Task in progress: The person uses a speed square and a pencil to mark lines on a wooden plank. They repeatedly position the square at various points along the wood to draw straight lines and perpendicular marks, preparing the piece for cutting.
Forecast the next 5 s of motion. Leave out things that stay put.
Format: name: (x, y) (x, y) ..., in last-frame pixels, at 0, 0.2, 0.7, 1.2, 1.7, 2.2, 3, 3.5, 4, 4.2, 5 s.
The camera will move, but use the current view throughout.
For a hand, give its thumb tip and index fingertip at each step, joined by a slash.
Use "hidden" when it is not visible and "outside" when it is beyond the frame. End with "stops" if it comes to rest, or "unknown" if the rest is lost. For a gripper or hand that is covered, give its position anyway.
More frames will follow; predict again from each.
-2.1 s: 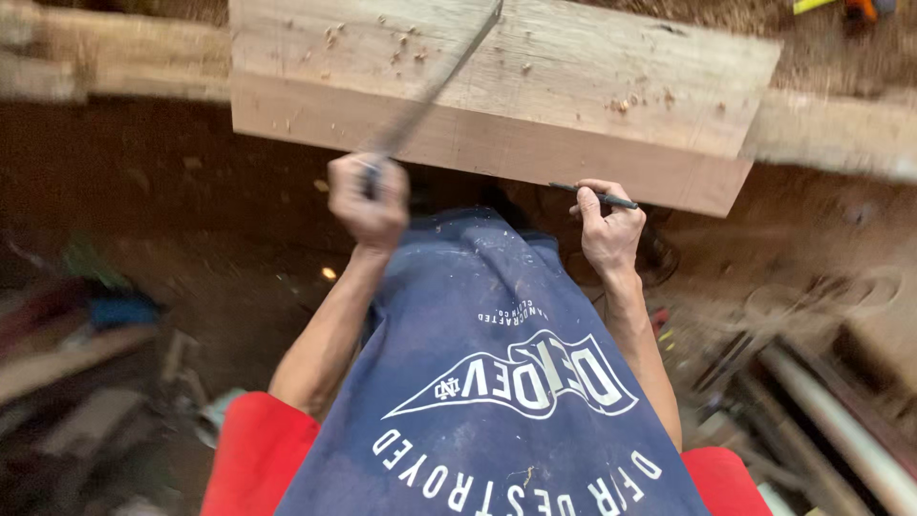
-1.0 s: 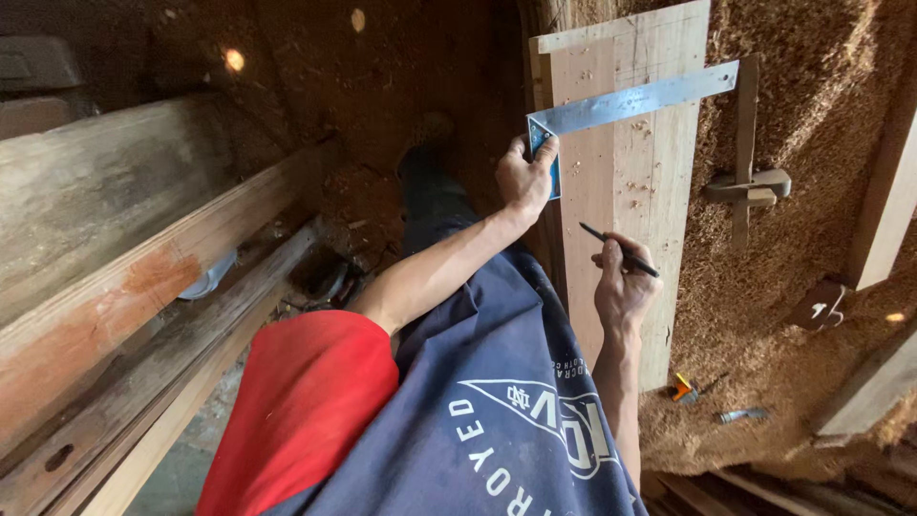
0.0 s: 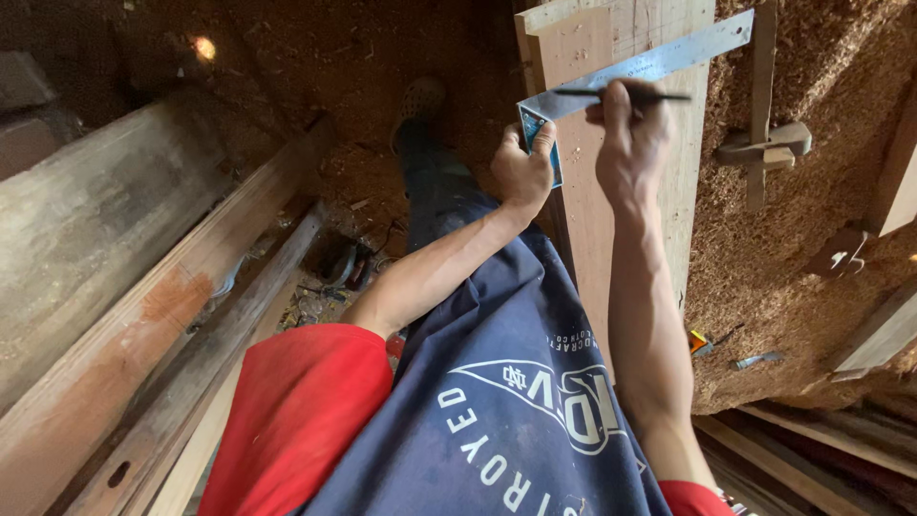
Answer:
steel try square with blue handle: (595, 83) (586, 93) (634, 67) (601, 76) (601, 76) (592, 79) (592, 76) (595, 75) (596, 39) stops
dark pencil: (623, 95) (636, 62) (603, 77) (655, 128) (636, 112) (626, 70) (631, 51) (648, 60) (694, 141) (689, 129) (654, 21)
left hand: (550, 122)/(537, 131) (552, 122)/(535, 132) (552, 122)/(536, 128) (549, 116)/(536, 132) (549, 116)/(535, 131) (549, 114)/(535, 129) (557, 110)/(539, 122) (556, 101)/(538, 108) (554, 76)/(531, 85) stops
right hand: (616, 86)/(610, 88) (634, 48)/(624, 62) (584, 74)/(583, 73) (653, 114)/(648, 117) (635, 102)/(631, 102) (620, 61)/(614, 62) (635, 36)/(627, 49) (640, 55)/(631, 60) (698, 126)/(693, 132) (690, 115)/(685, 121) (649, 7)/(642, 14)

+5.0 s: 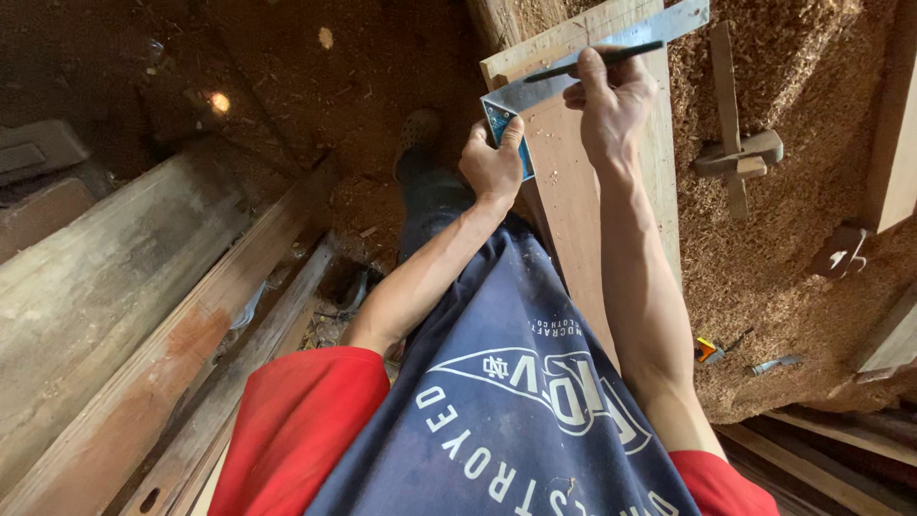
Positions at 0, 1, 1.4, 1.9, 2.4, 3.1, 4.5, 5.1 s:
steel try square with blue handle: (556, 79) (590, 92) (687, 284) (634, 365) (633, 391) (634, 388) (643, 380) (644, 380)
dark pencil: (595, 62) (645, 126) (654, 334) (599, 405) (587, 418) (588, 420) (617, 451) (637, 447)
left hand: (517, 117)/(503, 123) (550, 151)/(533, 148) (627, 318)/(644, 315) (581, 387)/(620, 391) (577, 388)/(617, 394) (583, 393)/(620, 390) (577, 389)/(617, 395) (575, 388)/(617, 393)
right hand: (587, 52)/(584, 56) (617, 140)/(597, 142) (619, 315)/(627, 312) (590, 385)/(590, 399) (592, 399)/(584, 412) (592, 399)/(586, 412) (626, 448)/(622, 438) (643, 441)/(644, 435)

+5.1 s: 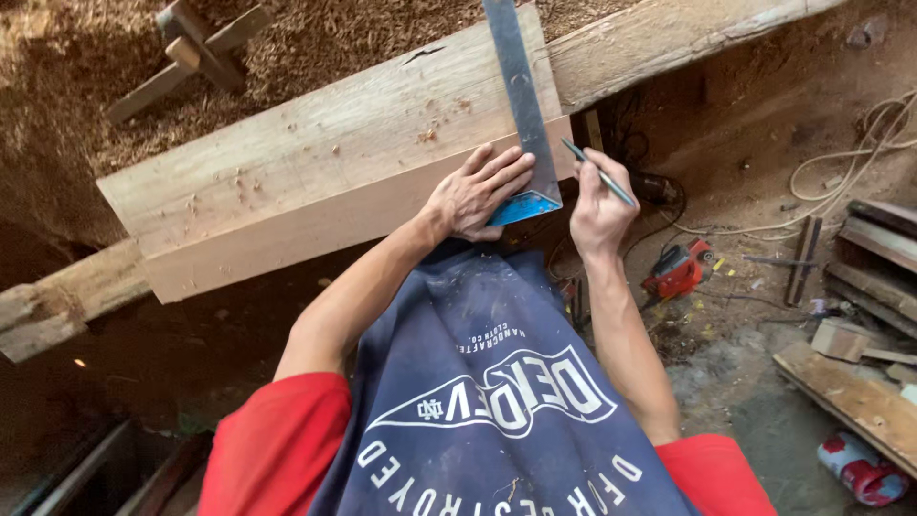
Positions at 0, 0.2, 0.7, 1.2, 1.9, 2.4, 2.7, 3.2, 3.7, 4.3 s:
steel try square with blue handle: (524, 115) (528, 118) (531, 120) (633, 138) (521, 138) (500, 118) stops
dark pencil: (598, 172) (574, 162) (583, 197) (658, 239) (594, 216) (554, 183) (558, 188) (612, 213) (574, 192) (617, 202)
narrow reddish wooden plank: (358, 214) (358, 214) (358, 214) (364, 201) (365, 196) (361, 186) stops
left hand: (497, 237)/(529, 169) (496, 239)/(531, 170) (505, 235)/(527, 169) (347, 246)/(326, 187) (356, 230)/(322, 210) (461, 235)/(474, 170) (471, 220)/(513, 173) (474, 216)/(512, 173) (472, 216)/(513, 173) (481, 212)/(516, 171)
right hand: (585, 162)/(584, 151) (566, 156)/(568, 149) (552, 195)/(570, 199) (625, 217)/(647, 232) (539, 218)/(567, 235) (506, 183)/(530, 200) (518, 185)/(533, 202) (611, 202)/(598, 196) (564, 177)/(561, 172) (609, 191)/(602, 185)

